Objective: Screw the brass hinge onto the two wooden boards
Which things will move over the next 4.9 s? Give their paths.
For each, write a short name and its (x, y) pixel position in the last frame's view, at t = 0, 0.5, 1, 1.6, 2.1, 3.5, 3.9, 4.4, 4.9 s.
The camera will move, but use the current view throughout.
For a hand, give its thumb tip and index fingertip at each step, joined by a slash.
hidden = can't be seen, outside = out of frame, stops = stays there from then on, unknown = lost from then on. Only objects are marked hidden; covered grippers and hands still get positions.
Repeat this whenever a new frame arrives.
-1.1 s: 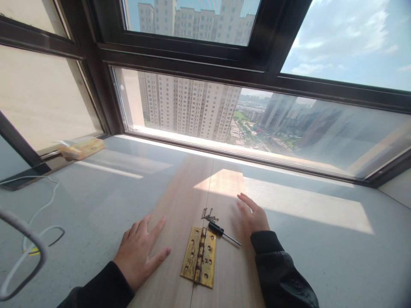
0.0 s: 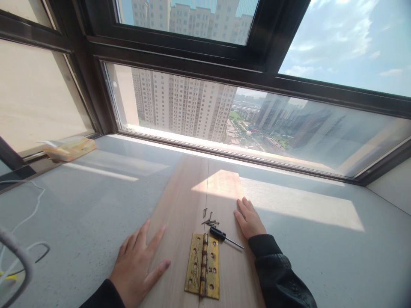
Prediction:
black-handled screwdriver: (223, 236) (223, 236) (223, 236) (223, 236) (223, 236) (222, 222) stops
small metal screw: (213, 222) (213, 222) (213, 222) (213, 222) (213, 222) (213, 222) (213, 222) (213, 215) (212, 214)
left hand: (164, 257)/(163, 228) (163, 261)/(162, 230) (187, 209)/(182, 213) (191, 211)/(183, 217) (192, 217)/(181, 221) (191, 214)/(181, 221) stops
right hand: (235, 210)/(236, 201) (235, 211)/(236, 201) (233, 211)/(234, 201) (234, 210)/(236, 199) (234, 208)/(235, 208) (217, 230)/(218, 221) (217, 228)/(214, 213) (217, 224)/(215, 216) (216, 224)/(212, 215)

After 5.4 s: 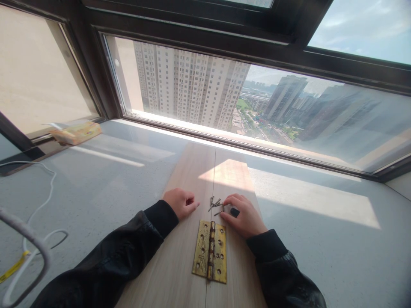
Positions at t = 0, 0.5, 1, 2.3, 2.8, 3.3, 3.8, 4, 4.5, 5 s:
small metal screw: (222, 204) (226, 207) (226, 208) (250, 201) (249, 201) (250, 200) (249, 194) (236, 207) (233, 222) (230, 229)
left hand: (199, 202)/(188, 208) (199, 202)/(188, 208) (199, 202)/(188, 208) (190, 193)/(186, 179) unknown
right hand: (224, 213)/(224, 207) (224, 212)/(226, 208) (224, 211)/(227, 207) (253, 198)/(253, 193) (254, 198)/(254, 194) (255, 196)/(255, 191) (254, 188)/(253, 187) (240, 204)/(241, 203) (237, 219)/(237, 219) (233, 224)/(234, 227)

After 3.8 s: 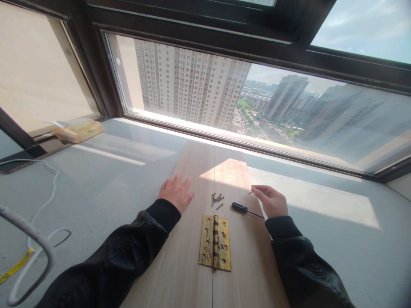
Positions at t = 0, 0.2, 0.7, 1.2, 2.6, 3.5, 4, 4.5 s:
small metal screw: (250, 192) (238, 205) (235, 221) (232, 228) (220, 246) (226, 238) (241, 241) (238, 229)
left hand: (193, 192)/(189, 179) (193, 193)/(189, 180) (199, 196)/(198, 192) unknown
right hand: (255, 187)/(254, 186) (241, 202)/(243, 201) (238, 217)/(238, 218) (235, 222)/(235, 225) (222, 265)/(222, 254) (223, 262)/(229, 249) (249, 232)/(247, 250) (239, 280)/(240, 237)

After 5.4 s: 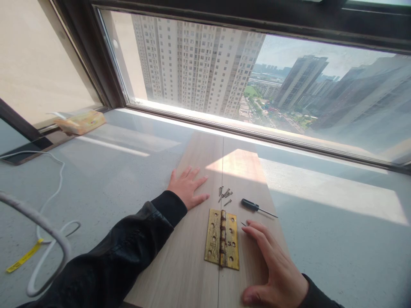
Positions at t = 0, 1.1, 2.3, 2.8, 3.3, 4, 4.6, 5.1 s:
small metal screw: (244, 224) (245, 222) (219, 213) (229, 211) (242, 206) hidden hidden hidden
right hand: (246, 303)/(246, 229) (246, 283)/(246, 226) (228, 213)/(224, 211) (235, 208)/(234, 208) (250, 203)/(245, 205) (238, 272)/(234, 211) (242, 274)/(233, 219) (237, 241)/(237, 214)

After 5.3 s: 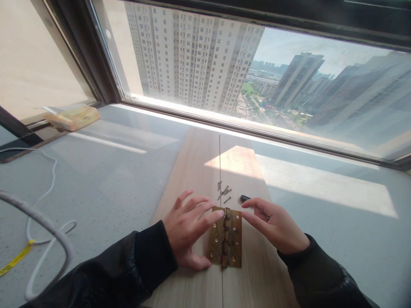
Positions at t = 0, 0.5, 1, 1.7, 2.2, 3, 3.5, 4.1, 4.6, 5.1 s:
brass hinge: (226, 237) (233, 229) (235, 222) (240, 226) (239, 235) (240, 229) (239, 220) (238, 220) (234, 215) (236, 215)
left hand: (209, 263)/(222, 214) (212, 230)/(205, 200) (215, 245)/(203, 218) (248, 255)/(215, 227) (262, 250)/(231, 226) (260, 238)/(232, 202) (258, 232)/(225, 198) (244, 217)/(225, 201) (222, 192)/(220, 193) (221, 198)/(220, 199)
right hand: (242, 213)/(242, 211) (251, 224)/(251, 226) (253, 216)/(253, 219) (258, 226)/(257, 227) (255, 244)/(256, 251) (259, 238)/(258, 242) (254, 231)/(250, 232) (253, 222)/(251, 225) (255, 211)/(255, 218) (258, 213)/(255, 214)

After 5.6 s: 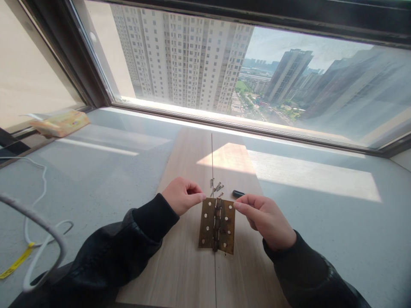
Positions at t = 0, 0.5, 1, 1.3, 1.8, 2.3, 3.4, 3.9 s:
brass hinge: (217, 225) (215, 233) (215, 231) stops
left hand: (207, 196)/(203, 202) (202, 204)/(199, 208) (204, 202)/(200, 207) (204, 194)/(198, 196) (201, 188)/(195, 196) (203, 191)/(193, 199) (204, 189)/(195, 198) (206, 194)/(198, 206)
right hand: (233, 201)/(235, 210) (226, 207)/(227, 213) (228, 204)/(229, 212) (228, 204)/(230, 209) (235, 210)/(238, 210) (237, 260)/(239, 242) (233, 209)/(225, 203) (232, 213)/(223, 208)

